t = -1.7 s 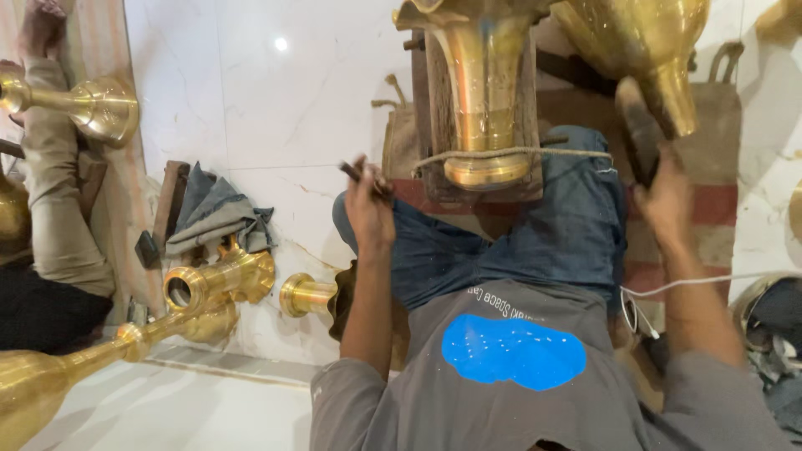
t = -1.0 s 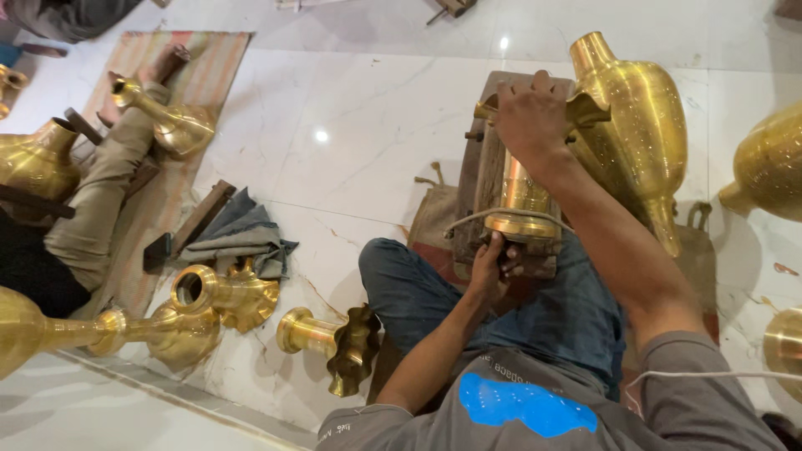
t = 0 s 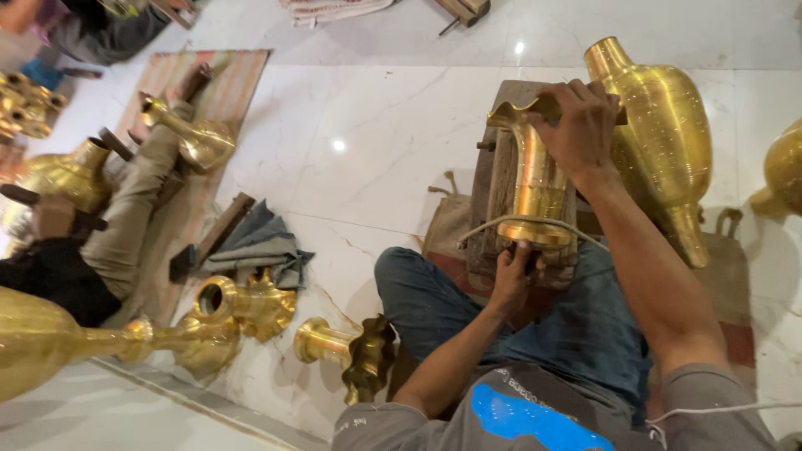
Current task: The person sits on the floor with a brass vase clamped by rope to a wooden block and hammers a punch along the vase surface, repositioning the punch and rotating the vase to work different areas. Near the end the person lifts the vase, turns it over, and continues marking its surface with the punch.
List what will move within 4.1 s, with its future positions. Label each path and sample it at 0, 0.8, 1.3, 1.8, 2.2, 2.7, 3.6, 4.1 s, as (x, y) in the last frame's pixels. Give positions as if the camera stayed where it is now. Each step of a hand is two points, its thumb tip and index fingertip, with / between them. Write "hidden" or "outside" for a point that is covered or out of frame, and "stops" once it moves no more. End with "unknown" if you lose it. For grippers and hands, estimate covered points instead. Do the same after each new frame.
brass vase with wavy flared rim: (541, 169) (553, 178) (562, 176) stops
small metal punch: (526, 261) (557, 268) (498, 288) (530, 168) (600, 184) (592, 185) (531, 180) (523, 186)
dark wooden mallet stick: hidden hidden hidden (678, 308) (791, 349) (755, 191) (567, 142) hidden
left hand: (524, 241)/(536, 252) (577, 259)/(582, 271) (518, 278)/(511, 283) (546, 185)/(541, 169) (583, 201)/(617, 176) (580, 197)/(606, 180) (551, 192)/(543, 176) (545, 190)/(535, 180)
right hand: (524, 121)/(542, 96) (626, 109)/(630, 108) (676, 155)/(705, 132) (679, 350)/(709, 351) (687, 328)/(745, 322) (707, 243)/(741, 195) (668, 168)/(607, 121) unknown

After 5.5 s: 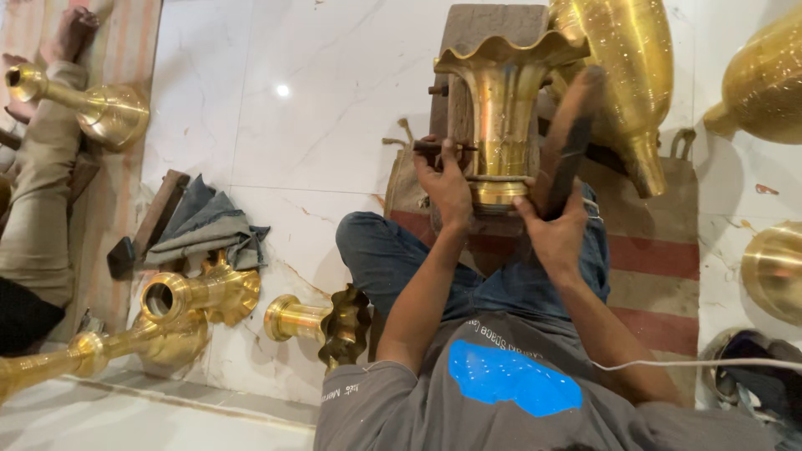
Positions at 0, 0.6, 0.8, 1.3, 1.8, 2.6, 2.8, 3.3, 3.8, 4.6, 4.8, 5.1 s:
small metal punch: (441, 147) (495, 124) (499, 124) (526, 115) (559, 121) (549, 116) (542, 120) (420, 95) (276, 213) outside outside (545, 78)
dark wooden mallet stick: (568, 144) (586, 153) (610, 110) (629, 93) (672, 116) (695, 108) (645, 105) (638, 117) (683, 173) (644, 183) (645, 188) (649, 157)
left hand: (448, 144)/(440, 140) (519, 133)/(503, 110) (518, 132)/(504, 112) (538, 134)/(534, 107) (548, 139)/(568, 112) (541, 134)/(556, 110) (537, 138)/(549, 108) (439, 95)/(429, 78) (273, 204)/(269, 205) outside outside (541, 106)/(556, 60)
right hand: (521, 197)/(549, 172) (604, 199)/(623, 132) (655, 173)/(649, 107) (704, 129)/(668, 65) (650, 176)/(685, 114) (655, 155)/(682, 102) (651, 152)/(663, 92) (617, 173)/(663, 118) (620, 198)/(631, 201) (594, 203)/(610, 185) (593, 204)/(609, 194) (598, 205)/(633, 178)

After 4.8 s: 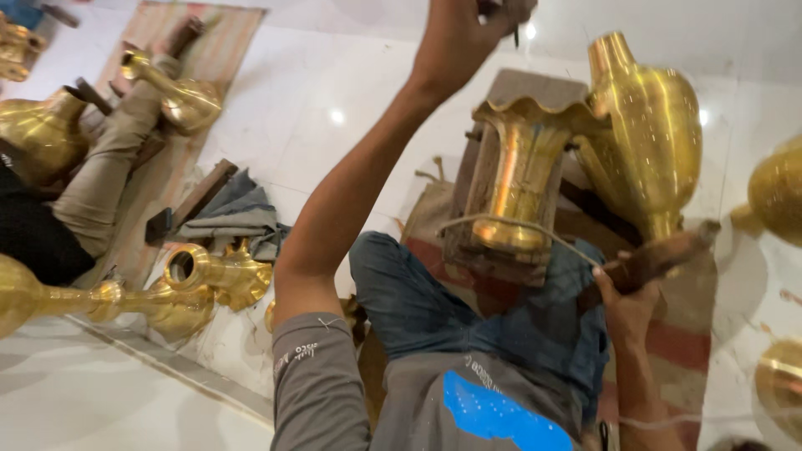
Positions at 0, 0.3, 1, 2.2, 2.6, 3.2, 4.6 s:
small metal punch: (511, 18) (563, 143) (568, 167) (504, 172) (498, 170) (512, 174) (534, 172)
dark wooden mallet stick: (649, 264) (656, 236) (692, 196) (536, 133) (595, 144) hidden (624, 198)
left hand: (533, 34)/(528, 26) (557, 167)/(575, 130) (549, 184)/(582, 163) (518, 185)/(513, 172) (519, 181)/(510, 163) (525, 181)/(522, 166) (521, 174)/(533, 155)
right hand: (597, 270)/(614, 264) (601, 271)/(639, 253) (647, 227)/(708, 186) (605, 160)/(564, 107) (641, 181)/(630, 142) unknown

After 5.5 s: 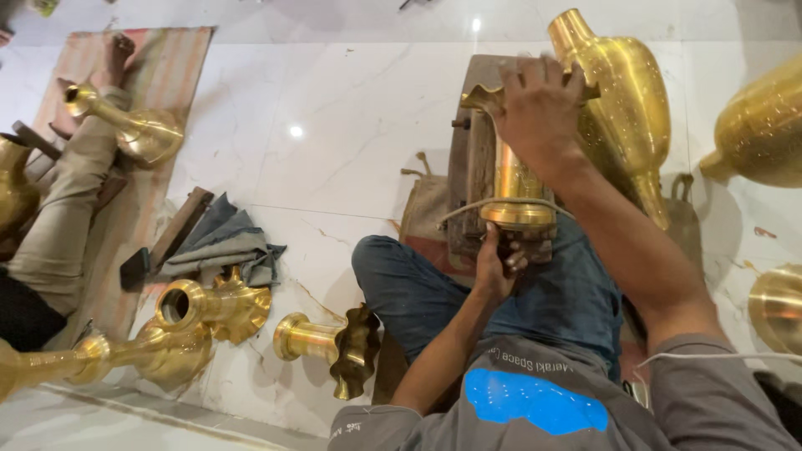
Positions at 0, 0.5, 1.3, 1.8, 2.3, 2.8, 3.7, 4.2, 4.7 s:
brass vase with wavy flared rim: (523, 163) (516, 146) (525, 149) (527, 146) stops
small metal punch: (508, 254) (512, 232) (509, 237) (516, 238) (443, 171) (570, 148) (555, 151) (509, 154) (496, 163)
dark wooden mallet stick: hidden hidden hidden hidden (625, 264) (693, 220) (655, 122) (549, 105) (571, 101)
left hand: (490, 222)/(513, 230) (515, 222)/(529, 227) (527, 222)/(535, 228) (534, 224)/(526, 234) (452, 182)/(452, 161) (561, 170)/(587, 139) (548, 166)/(565, 141) (529, 163)/(522, 147) (520, 162)/(505, 152)
right hand: (498, 99)/(517, 65) (528, 89)/(542, 84) (560, 89)/(577, 78) (577, 90)/(592, 70) (620, 273)/(635, 250) (645, 256)/(701, 229) (648, 164)/(650, 108) (622, 127)/(583, 89) unknown

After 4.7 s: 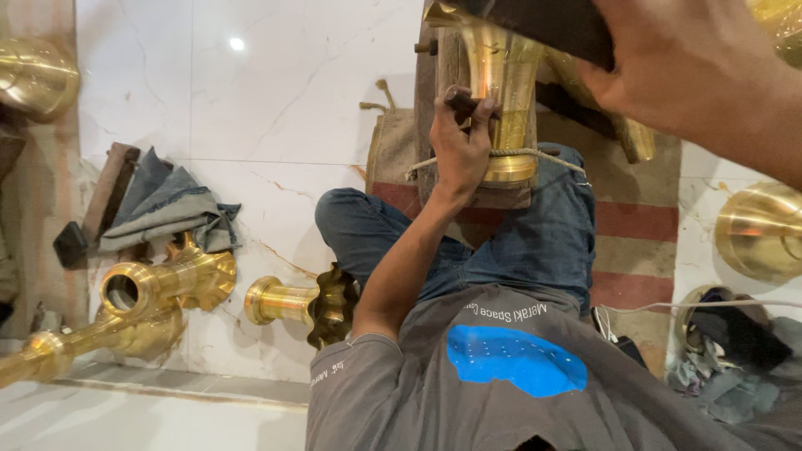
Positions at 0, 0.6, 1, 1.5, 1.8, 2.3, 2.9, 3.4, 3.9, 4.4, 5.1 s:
small metal punch: (462, 104) (494, 85) (510, 83) (487, 99) (485, 101) (505, 97) (561, 91) (569, 95) (547, 83) (531, 83) (560, 75)
dark wooden mallet stick: (558, 29) (595, 22) (625, 46) (639, 61) (663, 23) (623, 56) (659, 89) (686, 144) (615, 84) (694, 63) (692, 127)
left hand: (491, 102)/(472, 89) (511, 101)/(504, 77) (516, 101)/(512, 79) (510, 106)/(493, 88) (513, 103)/(496, 91) (523, 99)/(517, 81) (546, 107)/(567, 83) (547, 104)/(585, 87) (539, 101)/(557, 71) (528, 104)/(536, 75) (542, 94)/(570, 65)

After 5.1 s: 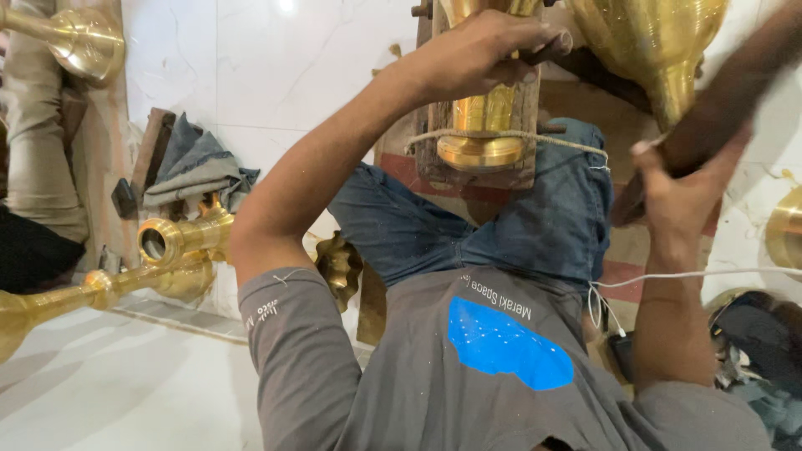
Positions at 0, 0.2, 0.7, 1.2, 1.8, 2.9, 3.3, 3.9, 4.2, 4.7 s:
small metal punch: (546, 49) (542, 51) (545, 52) (470, 56) (461, 59) (519, 51) (545, 65) (313, 91) (325, 172) (303, 225)
dark wooden mallet stick: (714, 110) (651, 71) (687, 96) (627, 33) (587, 40) (675, 63) (661, 92) (639, 138) (625, 185) hidden
left hand: (527, 70)/(557, 37) (527, 72)/(551, 40) (524, 74)/(554, 43) (495, 73)/(483, 52) (490, 70)/(472, 47) (517, 75)/(530, 39) (530, 86)/(544, 62) (328, 87)/(307, 72) (329, 168)/(323, 162) (320, 212)/(316, 209)
right hand: (631, 161)/(736, 114) (661, 115)/(740, 50) (663, 127)/(716, 63) (630, 61)/(648, 19) (640, 78)/(648, 41) (664, 94)/(677, 51) (638, 127)/(693, 67) (621, 188)/(656, 151) (622, 206)/(640, 178) (598, 137)/(587, 120)

